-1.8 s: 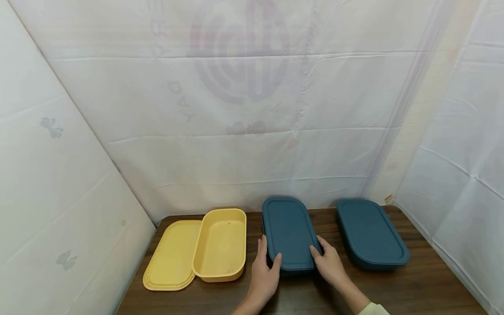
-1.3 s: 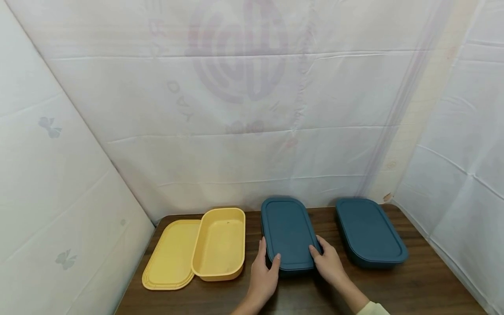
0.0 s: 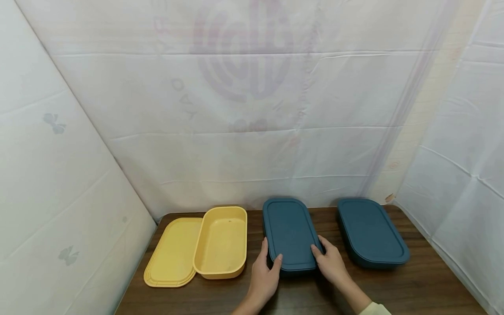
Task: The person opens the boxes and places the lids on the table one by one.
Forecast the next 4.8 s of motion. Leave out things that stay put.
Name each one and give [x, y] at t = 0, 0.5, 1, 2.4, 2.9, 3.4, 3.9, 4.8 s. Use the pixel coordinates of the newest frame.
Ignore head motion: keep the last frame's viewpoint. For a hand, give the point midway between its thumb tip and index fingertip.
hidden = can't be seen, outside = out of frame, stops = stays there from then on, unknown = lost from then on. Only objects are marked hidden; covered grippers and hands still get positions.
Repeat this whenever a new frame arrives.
teal plastic lid: [291, 233] [291, 234] [291, 233] [288, 231] [287, 231] [289, 228] [283, 226] [278, 227]
left hand: [267, 245] [268, 246] [268, 245] [263, 243] [262, 242] [264, 239] [259, 239] [253, 239]

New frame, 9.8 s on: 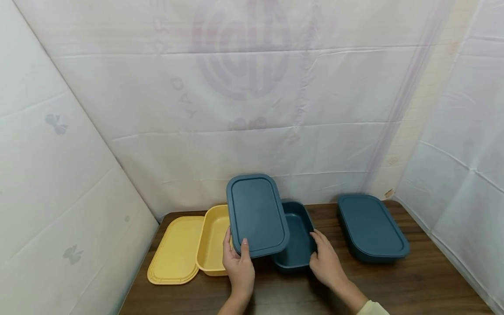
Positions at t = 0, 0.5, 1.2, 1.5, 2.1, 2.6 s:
teal plastic box: [293, 236] [295, 236] [299, 236] [302, 235] [307, 236] [308, 236]
right hand: [306, 242] [307, 242] [315, 242] [319, 241] [326, 241] [323, 237]

